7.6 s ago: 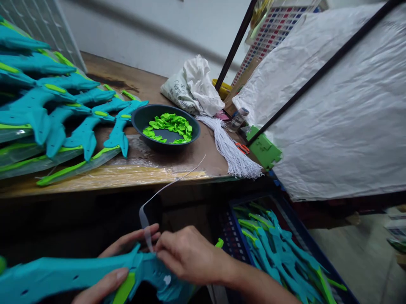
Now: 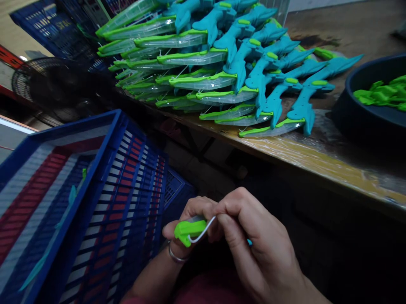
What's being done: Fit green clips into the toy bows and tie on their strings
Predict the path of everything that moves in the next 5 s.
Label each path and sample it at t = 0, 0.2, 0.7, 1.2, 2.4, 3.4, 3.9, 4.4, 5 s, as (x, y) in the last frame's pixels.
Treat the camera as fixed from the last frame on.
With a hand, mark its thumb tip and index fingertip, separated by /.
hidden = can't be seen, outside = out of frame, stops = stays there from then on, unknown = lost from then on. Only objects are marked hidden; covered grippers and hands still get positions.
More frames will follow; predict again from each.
teal and green toy bow: (192, 229) (188, 228) (187, 228) (188, 227) (188, 227) hidden hidden (290, 284) (242, 291)
white bow string: (204, 231) (198, 225) (192, 233) (196, 231) (195, 230) (191, 229) (315, 232) (252, 180) (317, 249)
right hand: (223, 217)/(211, 228) (217, 227)/(204, 233) (214, 231)/(193, 233) (216, 231)/(201, 231) (214, 229)/(193, 231) (201, 237)/(183, 221) (215, 213)/(210, 214) (265, 179)/(276, 209) (208, 216)/(200, 213)

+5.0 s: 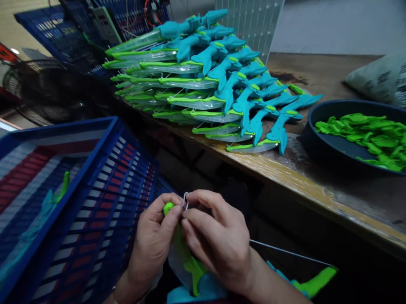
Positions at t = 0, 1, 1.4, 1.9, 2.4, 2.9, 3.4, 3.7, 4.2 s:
teal and green toy bow: (216, 289) (222, 295) (221, 294) (225, 290) (218, 292) (226, 290) (220, 295) (222, 292) (224, 293)
white bow string: (273, 247) (274, 257) (268, 250) (274, 249) (269, 247) (263, 247) (257, 246) (259, 245) (260, 243)
left hand: (181, 203)/(180, 208) (180, 214)/(185, 220) (183, 209)/(185, 217) (189, 207)/(188, 213) (191, 211)/(189, 218) (191, 212)/(190, 214) (189, 209)/(190, 217) (192, 209)/(190, 218) (192, 209)/(190, 220)
right hand: (191, 220)/(184, 217) (188, 217)/(194, 228) (192, 216)/(186, 226) (198, 214)/(193, 215) (193, 221)/(185, 224) (196, 211)/(195, 218) (196, 218)/(187, 217) (198, 216)/(192, 219) (202, 215)/(196, 221)

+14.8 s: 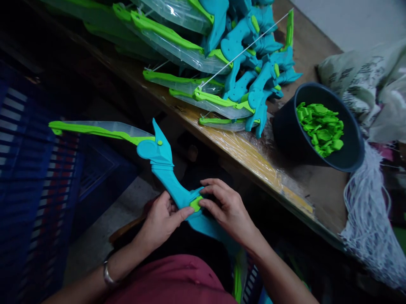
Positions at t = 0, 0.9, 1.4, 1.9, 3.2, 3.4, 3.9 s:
teal and green toy bow: (192, 205) (184, 203) (188, 210) (192, 217) (184, 223) (186, 223) (185, 220)
small green clip: (196, 203) (189, 217) hidden hidden hidden hidden hidden
small green clip: hidden hidden hidden (315, 119) (190, 237) (192, 235) (190, 230)
left hand: (194, 207)/(184, 201) (185, 199)/(186, 200) unknown
right hand: (201, 199)/(199, 192) (188, 227)/(188, 201) (295, 118)/(293, 117) (315, 118)/(311, 117) (189, 251)/(187, 249) (192, 249)/(187, 246) (188, 249)/(185, 244)

